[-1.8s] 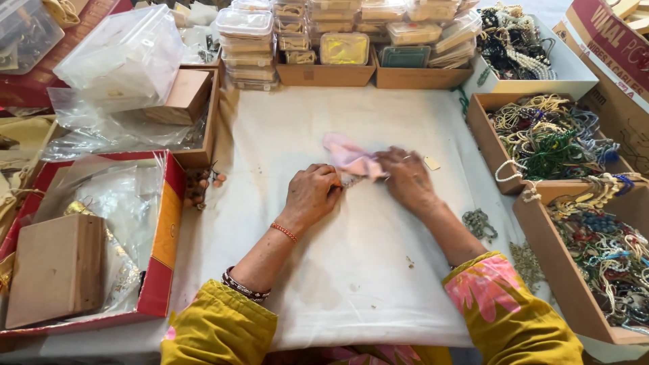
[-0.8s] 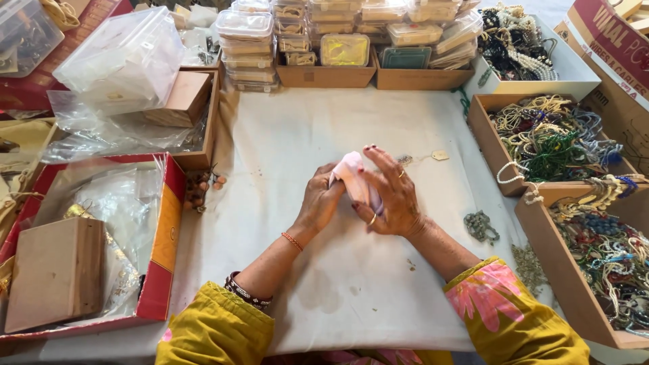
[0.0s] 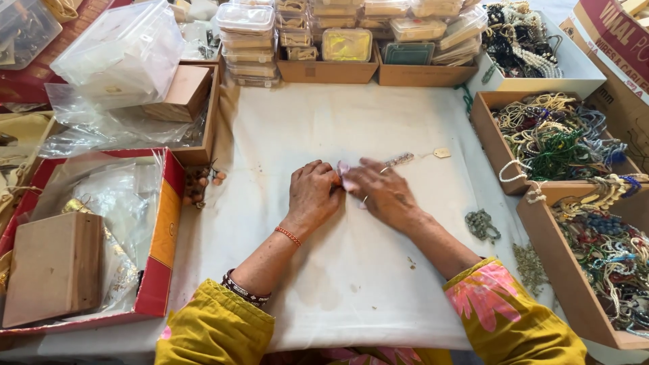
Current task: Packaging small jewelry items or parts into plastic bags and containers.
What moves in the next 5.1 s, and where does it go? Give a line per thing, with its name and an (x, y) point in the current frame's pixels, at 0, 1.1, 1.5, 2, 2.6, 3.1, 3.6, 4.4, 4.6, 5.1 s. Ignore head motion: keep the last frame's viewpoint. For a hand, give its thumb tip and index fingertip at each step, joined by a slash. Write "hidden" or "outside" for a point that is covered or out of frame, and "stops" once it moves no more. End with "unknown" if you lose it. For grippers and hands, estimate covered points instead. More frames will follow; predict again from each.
pink cloth: (347, 176) (388, 160) (347, 182) (396, 154) (392, 158) (352, 179) (397, 153) (389, 156) (353, 178) (383, 159)
beaded necklace with paper tag: (396, 161) (367, 178) (409, 167) (371, 176) (366, 178) (409, 168) (371, 178) (371, 180) (411, 165) (365, 180)
right hand: (358, 185)/(352, 164) (397, 165)/(392, 154) (361, 187)/(349, 175) (409, 161)/(405, 148) (402, 164)/(396, 156) (363, 188)/(356, 179) (403, 159)/(403, 147) (396, 161)/(397, 148) (360, 190)/(355, 180) (390, 164)/(389, 154)

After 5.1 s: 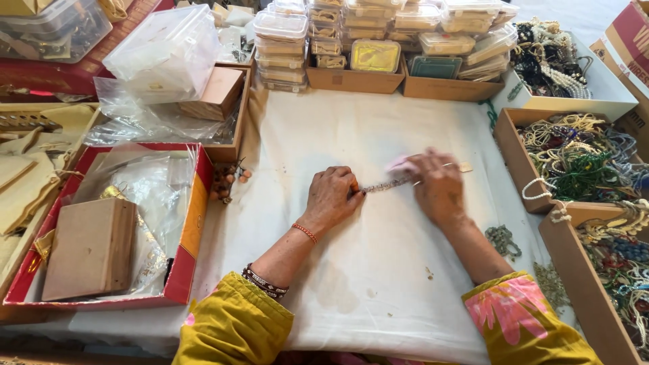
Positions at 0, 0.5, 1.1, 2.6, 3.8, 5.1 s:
pink cloth: (404, 166) (428, 163) (395, 173) (390, 177) (429, 157) (432, 162)
beaded necklace with paper tag: (385, 186) (393, 183) (380, 188) (378, 188) (396, 184) (398, 184)
right hand: (410, 171)/(410, 162) (437, 174)/(432, 161) (400, 185)/(395, 174) (398, 185)/(392, 180) (433, 165)/(437, 155) (438, 172)/(435, 163)

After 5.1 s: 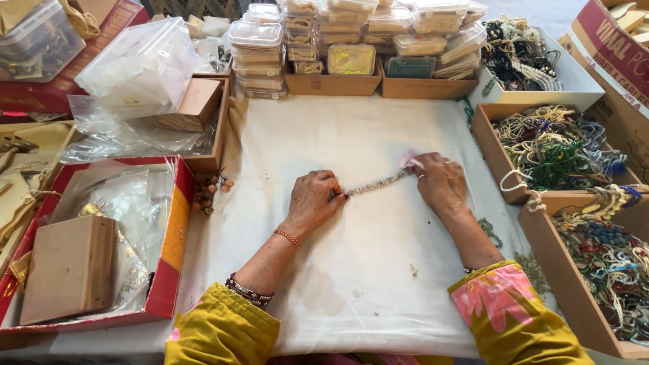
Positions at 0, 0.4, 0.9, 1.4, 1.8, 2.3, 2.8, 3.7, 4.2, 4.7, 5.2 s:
pink cloth: (410, 160) (351, 186) (398, 180) (446, 173) stops
beaded necklace with paper tag: (379, 184) (411, 171) (380, 185) (363, 188) (362, 189) (365, 196) (361, 184) (370, 195) (345, 165) (353, 178) (359, 189)
left hand: (345, 200)/(337, 198) (345, 195)/(339, 190) (345, 191)/(339, 191) (361, 191)/(358, 201) (351, 176)/(363, 189) (360, 187)/(359, 189) (356, 174)/(373, 177) (368, 198)/(362, 206) (343, 168)/(350, 153) (352, 194)/(359, 176) (360, 199)/(355, 200)
right hand: (417, 170)/(414, 161) (360, 198)/(355, 186) (404, 166)/(418, 145) (367, 192)/(361, 182) (375, 192)/(366, 182) (374, 185)/(370, 177) (365, 190)/(363, 174) (370, 180)/(375, 178) (364, 184)/(363, 178) (358, 191)/(359, 184) (365, 192)/(354, 173)

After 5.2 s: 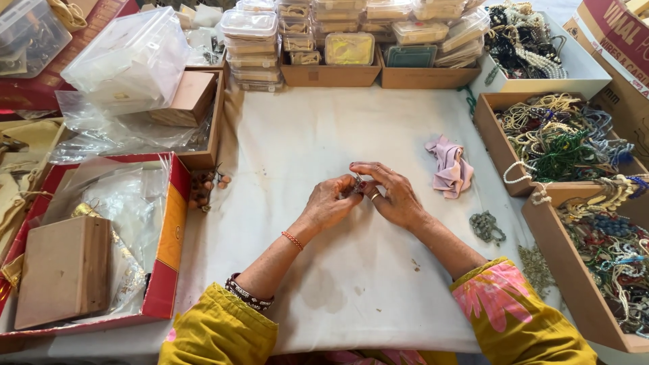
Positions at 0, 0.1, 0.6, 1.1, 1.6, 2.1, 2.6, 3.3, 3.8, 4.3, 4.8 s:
beaded necklace with paper tag: (359, 185) (359, 184) (355, 179) (352, 178) (355, 182) (352, 187) (355, 188) (346, 198) (349, 198) (363, 194) (365, 186)
left hand: (360, 194)/(355, 195) (360, 192)/(357, 195) (356, 181)/(358, 187) (355, 177)/(357, 186) (358, 185)/(356, 191) (350, 179)/(356, 186) (350, 176)/(353, 178) (339, 164)/(340, 177) (351, 173)/(346, 190) (348, 169)/(353, 175) (358, 186)/(362, 173)
right hand: (365, 187)/(354, 167) (376, 192)/(353, 170) (364, 184)/(359, 171) (363, 182)/(364, 169) (372, 174)/(368, 168) (361, 189)/(348, 172) (369, 183)/(358, 170) (389, 170)/(384, 156) (374, 170)/(371, 165) (399, 149)/(397, 149) (370, 172)/(367, 164)

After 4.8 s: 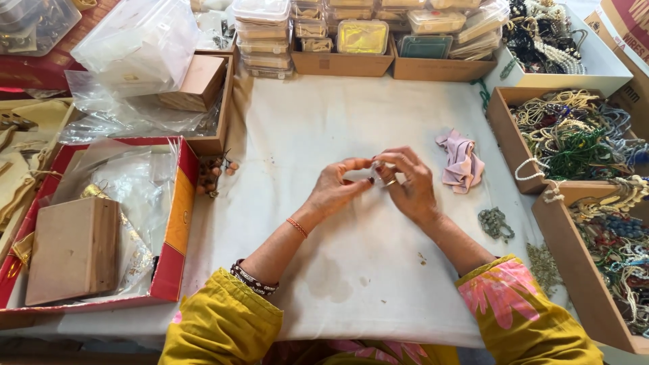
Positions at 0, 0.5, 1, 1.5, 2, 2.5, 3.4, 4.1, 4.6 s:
beaded necklace with paper tag: (375, 177) (364, 191) (361, 183) (364, 191) (360, 172) (367, 168) (356, 158) (366, 177) (364, 180)
left hand: (369, 177)/(373, 164) (362, 161)/(363, 175) (337, 140)/(347, 134) (364, 168)/(367, 164) (352, 146)/(365, 143) (368, 170)/(373, 166) (353, 150)/(362, 146) (367, 184)/(362, 186) (360, 165)/(368, 178)
right hand: (382, 164)/(379, 156) (391, 157)/(386, 164) (371, 178)/(372, 173) (375, 173)/(382, 171) (370, 176)/(367, 168) (371, 173)/(379, 166) (361, 187)/(357, 179) (379, 177)/(368, 167) (373, 174)/(366, 166)

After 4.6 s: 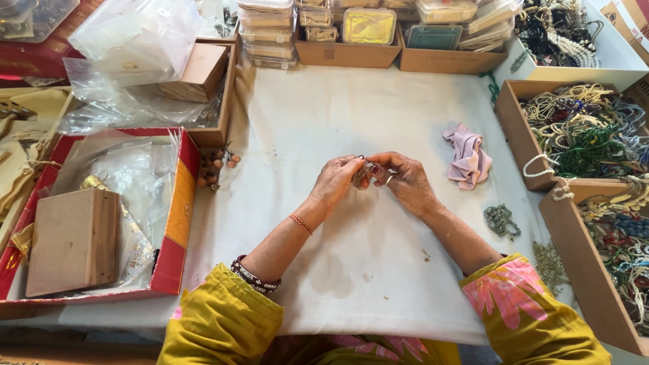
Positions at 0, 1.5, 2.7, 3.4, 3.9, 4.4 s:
left hand: (361, 160)/(370, 173) (355, 173)/(351, 175) (379, 182)/(375, 176) (338, 165)/(337, 159) (338, 170)/(332, 159) (210, 143)/(199, 129)
right hand: (375, 169)/(368, 161) (388, 156)/(383, 154) (357, 212)/(354, 199) (379, 165)/(377, 158) (374, 167)/(374, 161) (378, 170)/(379, 163)

